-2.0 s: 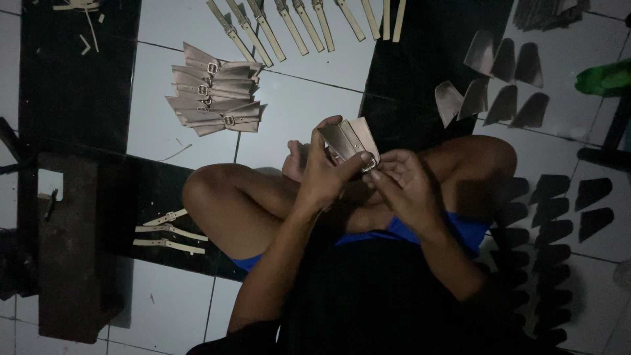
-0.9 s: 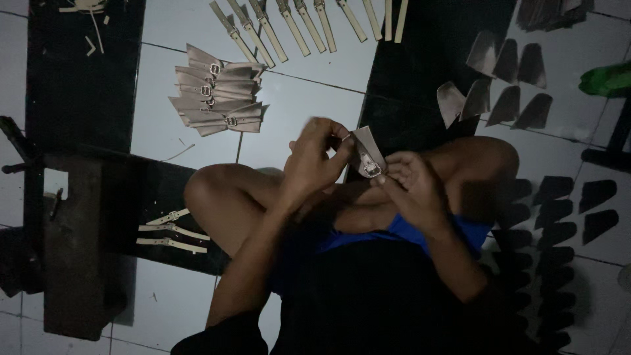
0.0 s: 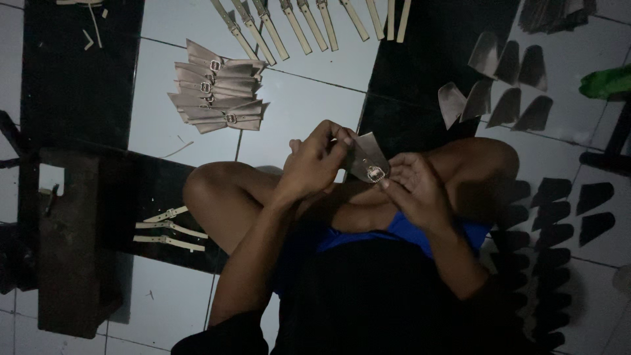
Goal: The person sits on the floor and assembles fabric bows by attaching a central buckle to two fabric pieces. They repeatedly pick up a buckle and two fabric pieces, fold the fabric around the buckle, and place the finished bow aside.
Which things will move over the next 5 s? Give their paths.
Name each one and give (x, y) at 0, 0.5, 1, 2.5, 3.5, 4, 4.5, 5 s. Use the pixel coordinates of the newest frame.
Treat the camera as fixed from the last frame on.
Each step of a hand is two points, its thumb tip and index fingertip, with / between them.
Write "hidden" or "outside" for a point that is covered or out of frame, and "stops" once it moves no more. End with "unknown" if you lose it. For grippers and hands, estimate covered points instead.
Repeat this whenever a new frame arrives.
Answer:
beige strap with metal buckle: (375, 174) (374, 176) (376, 174) (341, 164) (339, 124) (352, 135) stops
beige fabric piece: (366, 158) (365, 159) (356, 156) (322, 146) (313, 115) (321, 122) (326, 127) (323, 127)
beige fabric piece: (452, 103) (452, 103) (452, 103) (452, 103) (393, 147) (395, 156) stops
left hand: (346, 140)/(344, 143) (343, 132)/(336, 125) (374, 172)/(353, 148) (340, 158)/(333, 154) (335, 126)/(332, 115) (350, 134)/(350, 124) (358, 138)/(354, 128) (363, 144)/(360, 135)
right hand: (383, 182)/(388, 163) (383, 185)/(387, 166) (381, 185)/(386, 168) (474, 70)/(495, 56) (396, 135)/(402, 120) (408, 149)/(410, 134) stops

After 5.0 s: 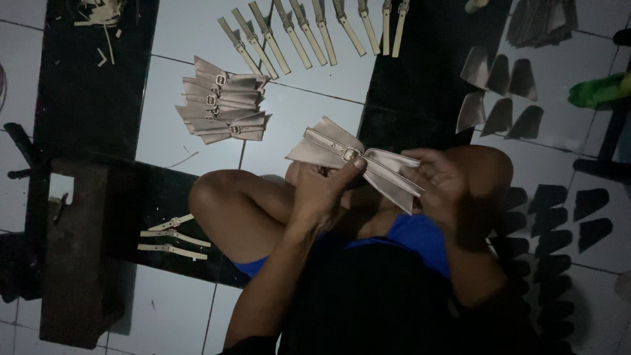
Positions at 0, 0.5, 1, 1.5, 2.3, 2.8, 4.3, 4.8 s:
beige strap with metal buckle: (351, 155) (347, 154) (343, 156) (350, 162) (308, 139) (225, 118) stops
beige fabric piece: (321, 145) (319, 144) (314, 144) (323, 143) (284, 122) (195, 116) stops
beige fabric piece: (392, 177) (391, 178) (386, 175) (380, 187) (331, 164) (242, 117) stops
beige strap with metal buckle: (174, 223) (174, 223) (174, 223) (174, 223) (174, 223) (174, 223) (174, 223) (161, 201)
left hand: (360, 162)/(356, 153) (360, 159)/(357, 155) (355, 159)/(352, 160) (364, 172)/(352, 167) (322, 162)/(308, 147) (160, 146)/(148, 134) (190, 201)/(183, 180) (180, 206)/(181, 192)
right hand: (403, 167)/(403, 152) (423, 166)/(404, 158) (410, 180)/(405, 186) (377, 184)/(375, 185) (349, 204)/(344, 197) (374, 202)/(370, 191) (379, 205)/(376, 192) (365, 195)/(365, 183)

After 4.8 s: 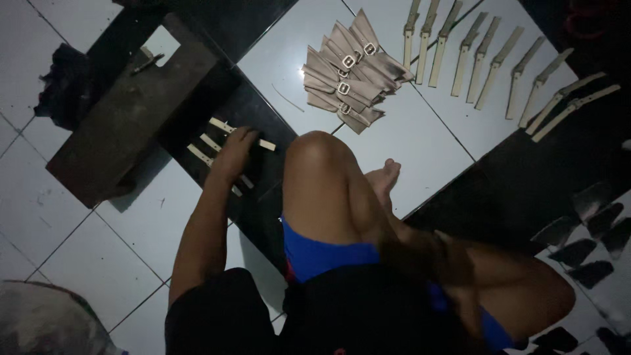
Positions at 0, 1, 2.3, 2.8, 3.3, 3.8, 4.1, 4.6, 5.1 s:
beige strap with metal buckle: (242, 134) (599, 230) (624, 202) (590, 274) (570, 273) (561, 269) (557, 260) (565, 254) (572, 257)
beige fabric piece: (591, 200) (591, 200) (561, 174) (529, 207) (535, 227) (537, 231) (529, 219) (534, 213) (537, 214)
left hand: (249, 145)/(257, 132) (476, 250)/(504, 238) (506, 238)/(502, 217) (554, 220)/(537, 182) (554, 229)/(559, 210) (561, 241)/(561, 219) (555, 217)/(548, 200) (571, 211)/(553, 192) (571, 215)/(553, 194)
right hand: (434, 243)/(436, 230) (572, 215)/(580, 217) (588, 193)/(593, 185) (561, 271)/(552, 250) (545, 263)/(540, 244) (536, 262)/(535, 245) (524, 262)/(531, 247) (532, 264)/(533, 248) (540, 266)/(533, 251)

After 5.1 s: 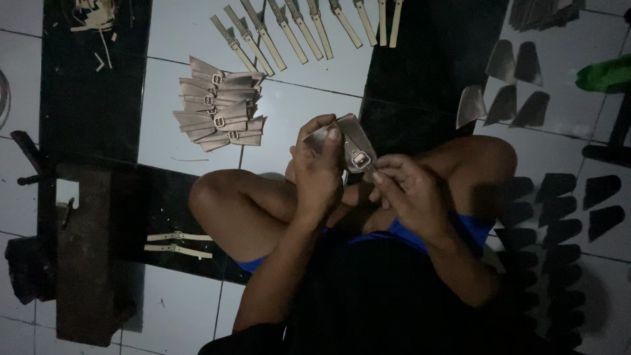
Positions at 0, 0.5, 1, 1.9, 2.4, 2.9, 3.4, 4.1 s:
beige strap with metal buckle: (360, 159) (371, 165) (386, 187) (371, 174) (366, 163) (362, 162) (361, 169) (332, 164)
beige fabric piece: (340, 140) (352, 144) (342, 138) (354, 148) (346, 142) (342, 142) (356, 154) (310, 160)
left hand: (336, 129)/(334, 119) (353, 149)/(350, 120) (340, 136)/(338, 112) (353, 146)/(360, 130) (344, 137)/(348, 136) (340, 136)/(346, 132) (358, 159)/(357, 148) (327, 162)/(328, 168)
right hand: (376, 176)/(372, 167) (377, 171)/(370, 166) (388, 187)/(378, 187) (377, 177)/(367, 173) (380, 179)/(379, 171) (377, 180)/(377, 172) (372, 174)/(370, 174) (453, 116)/(481, 103)

